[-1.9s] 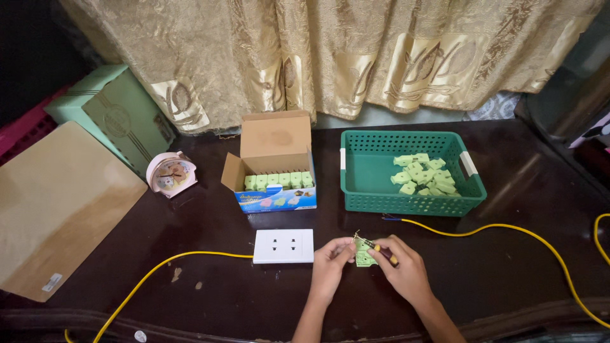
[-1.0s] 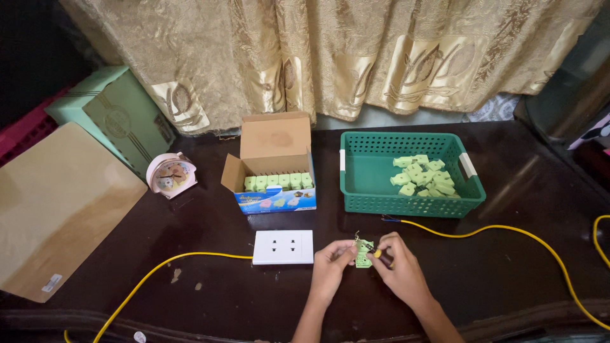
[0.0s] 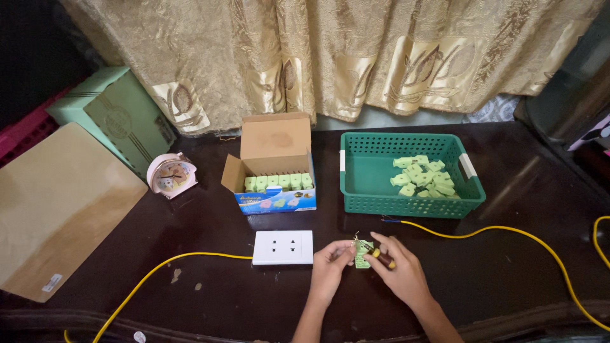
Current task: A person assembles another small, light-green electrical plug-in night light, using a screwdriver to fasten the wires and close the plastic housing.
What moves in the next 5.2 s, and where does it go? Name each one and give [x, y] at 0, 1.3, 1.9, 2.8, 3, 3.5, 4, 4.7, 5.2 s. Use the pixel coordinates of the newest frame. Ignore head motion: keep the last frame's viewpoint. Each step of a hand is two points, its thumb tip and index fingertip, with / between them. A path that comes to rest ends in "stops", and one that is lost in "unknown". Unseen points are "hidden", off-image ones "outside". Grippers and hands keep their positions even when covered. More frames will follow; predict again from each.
small brass plug prong: [356, 243] [355, 243] [353, 243] [353, 243] [353, 243] [352, 243] [351, 249] [357, 256] [355, 257]
left hand: [355, 249]/[357, 245] [353, 249]/[358, 245] [352, 250]/[355, 246] [352, 250]/[355, 246] [352, 249]/[355, 246] [351, 249]/[355, 247] [350, 252]/[353, 246] [350, 259]/[360, 256] [335, 254]/[335, 252]
right hand: [367, 257]/[372, 234] [366, 259]/[377, 248] [371, 255]/[372, 252] [367, 259]/[376, 252] [370, 257]/[374, 251] [372, 255]/[373, 254] [380, 246]/[380, 247] [382, 244]/[381, 246] [375, 250]/[380, 243]

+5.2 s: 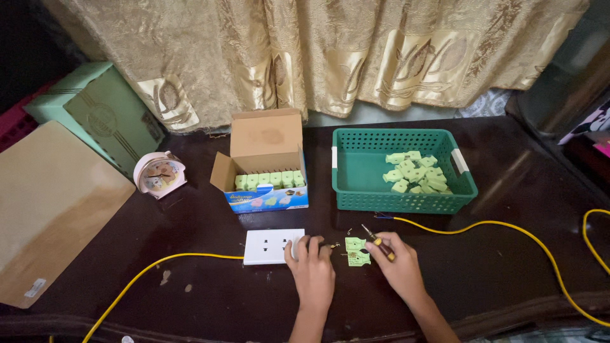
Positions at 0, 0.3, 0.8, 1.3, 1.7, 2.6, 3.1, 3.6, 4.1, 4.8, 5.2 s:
red and yellow screwdriver: [380, 245] [373, 251] [370, 256] [370, 254] [370, 254] [372, 256] [374, 257] [371, 253] [372, 258] [367, 251] [373, 259]
small brass plug prong: [334, 246] [338, 244] [340, 240] [344, 239] [343, 240] [346, 242] [347, 244] [344, 242] [347, 243] stops
left hand: [328, 252]/[328, 250] [333, 248]/[333, 249] [330, 244]/[334, 245] [340, 245]/[342, 239] [339, 245]/[343, 240] [344, 248]/[344, 243] [346, 250]/[347, 246] [344, 250]/[345, 244] [347, 251]/[349, 247] stops
right hand: [368, 247]/[373, 240] [363, 256]/[370, 244] [361, 260]/[363, 248] [362, 259]/[363, 247] [363, 257]/[362, 245] [361, 258]/[367, 253] [358, 260]/[364, 232] [363, 254]/[361, 244] [359, 263]/[370, 247] [368, 250]/[361, 238] [361, 261]/[377, 255]

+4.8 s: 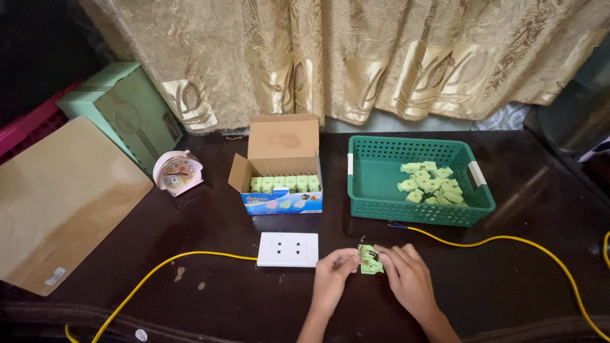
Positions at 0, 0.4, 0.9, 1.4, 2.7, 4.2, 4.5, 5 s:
red and yellow screwdriver: [380, 258] [386, 267] [382, 258] [387, 266] [390, 265] [407, 251] [401, 254] hidden
small brass plug prong: [358, 251] [361, 252] [359, 249] [360, 251] [360, 250] [366, 271] hidden hidden
left hand: [359, 257]/[361, 253] [360, 259]/[363, 256] [357, 257]/[360, 253] [359, 257]/[361, 254] [358, 257]/[360, 252] [366, 272]/[369, 267] [369, 276]/[366, 274] [368, 276]/[365, 276]
right hand: [381, 257]/[375, 245] [372, 268]/[389, 263] [381, 257]/[376, 247] [373, 268]/[382, 262] [373, 267]/[382, 263] [392, 253]/[405, 250] [392, 256]/[399, 252] [381, 249]/[379, 239]

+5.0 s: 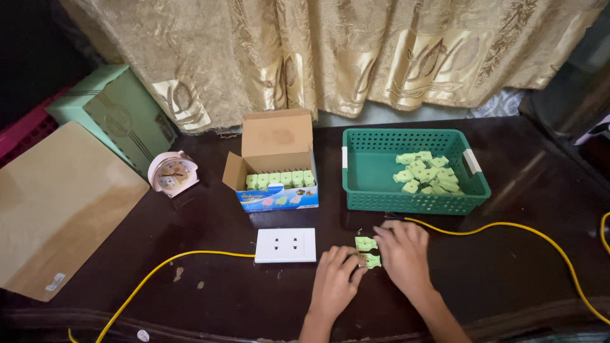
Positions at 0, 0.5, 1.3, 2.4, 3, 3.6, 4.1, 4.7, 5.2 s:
light-green plug housing base: [372, 261] [368, 261] [364, 260] [370, 262] [374, 258] [358, 238] [352, 237] [356, 226] [340, 225]
left hand: [365, 266]/[362, 266] [364, 268]/[361, 260] [343, 252]/[345, 236] [361, 244]/[357, 234] [356, 247]/[352, 244] [348, 240]/[350, 241] [351, 237]/[345, 234] [356, 240]/[351, 225] [341, 233]/[340, 226]
right hand: [376, 240]/[375, 230] [366, 248]/[372, 247] [364, 266]/[365, 263] [368, 272]/[367, 258] [373, 266]/[374, 255] [362, 236]/[359, 229] [360, 238]/[352, 233] [364, 239]/[359, 228] [361, 228]/[364, 215]

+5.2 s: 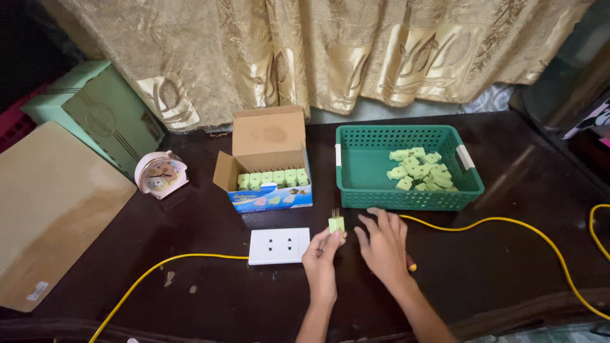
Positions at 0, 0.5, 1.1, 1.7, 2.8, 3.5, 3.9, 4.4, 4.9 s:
red and yellow screwdriver: [410, 263] [410, 263] [410, 263] [410, 263] [374, 250] [365, 252] [369, 250] [369, 254] [364, 252]
light-green plug housing base: [336, 227] [337, 228] [340, 228] [342, 230] [338, 229] [339, 230] [342, 233] [344, 234] [347, 235]
left hand: [337, 234]/[336, 227] [337, 234]/[337, 227] [339, 235]/[341, 227] [338, 236]/[345, 233] [336, 237]/[338, 233] [338, 239]/[339, 232] [344, 240]/[345, 230] stops
right hand: [357, 228]/[360, 215] [355, 233]/[355, 226] [355, 230]/[355, 229] [350, 246]/[344, 230] [365, 253]/[369, 234] [357, 254]/[361, 245] [359, 249]/[360, 233] [358, 252]/[362, 247] [363, 251]/[363, 233]

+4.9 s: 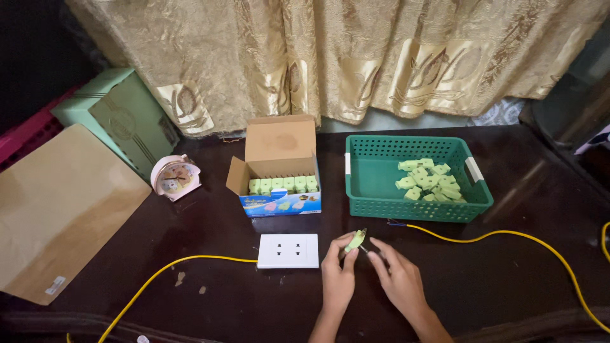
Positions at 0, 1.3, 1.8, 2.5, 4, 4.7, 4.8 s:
red and yellow screwdriver: [375, 255] [378, 263] [375, 260] [373, 256] [379, 273] [392, 262] [394, 261]
left hand: [354, 249]/[356, 239] [355, 251]/[357, 242] [356, 250]/[359, 243] [353, 251]/[356, 243] [350, 244]/[356, 238] [307, 180]/[299, 180] [311, 190]/[306, 181]
right hand: [371, 258]/[371, 240] [365, 264]/[378, 259] [377, 254]/[374, 239] [372, 257]/[374, 253] [380, 257]/[358, 272] [390, 249]/[372, 254] [391, 247]/[373, 253]

